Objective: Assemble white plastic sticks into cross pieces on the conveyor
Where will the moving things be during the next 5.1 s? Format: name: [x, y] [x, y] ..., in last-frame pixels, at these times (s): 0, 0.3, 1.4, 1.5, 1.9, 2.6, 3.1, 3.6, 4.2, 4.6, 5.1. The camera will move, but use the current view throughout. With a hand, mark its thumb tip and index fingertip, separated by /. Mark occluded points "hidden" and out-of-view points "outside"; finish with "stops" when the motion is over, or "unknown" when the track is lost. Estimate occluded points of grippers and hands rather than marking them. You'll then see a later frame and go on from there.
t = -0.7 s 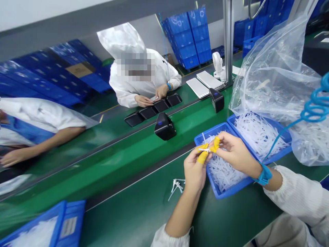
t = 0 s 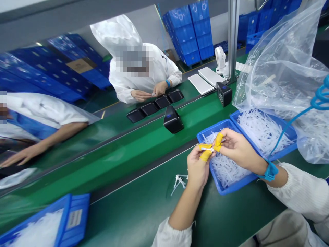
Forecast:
white plastic cross piece: [211, 149] [212, 150] [211, 150] [211, 150] [210, 152] [209, 151] [210, 150] [213, 151] [215, 150] [219, 148] [215, 144]
left hand: [214, 150]/[208, 149] [214, 150]/[209, 151] [216, 152]/[210, 154] [214, 151]/[210, 152] [215, 154]/[210, 153] [212, 153]/[202, 145] [211, 149]/[206, 141] [212, 151]/[209, 149] [215, 152]/[214, 151] [218, 151]/[217, 147] [196, 170]/[192, 158]
right hand: [214, 150]/[217, 145] [214, 151]/[218, 145] [212, 153]/[215, 149] [212, 153]/[215, 148] [213, 152]/[215, 143] [213, 151]/[210, 142] [215, 149]/[211, 143] [214, 150]/[212, 142] [214, 153]/[222, 143] [219, 151]/[228, 138] [218, 149]/[222, 139]

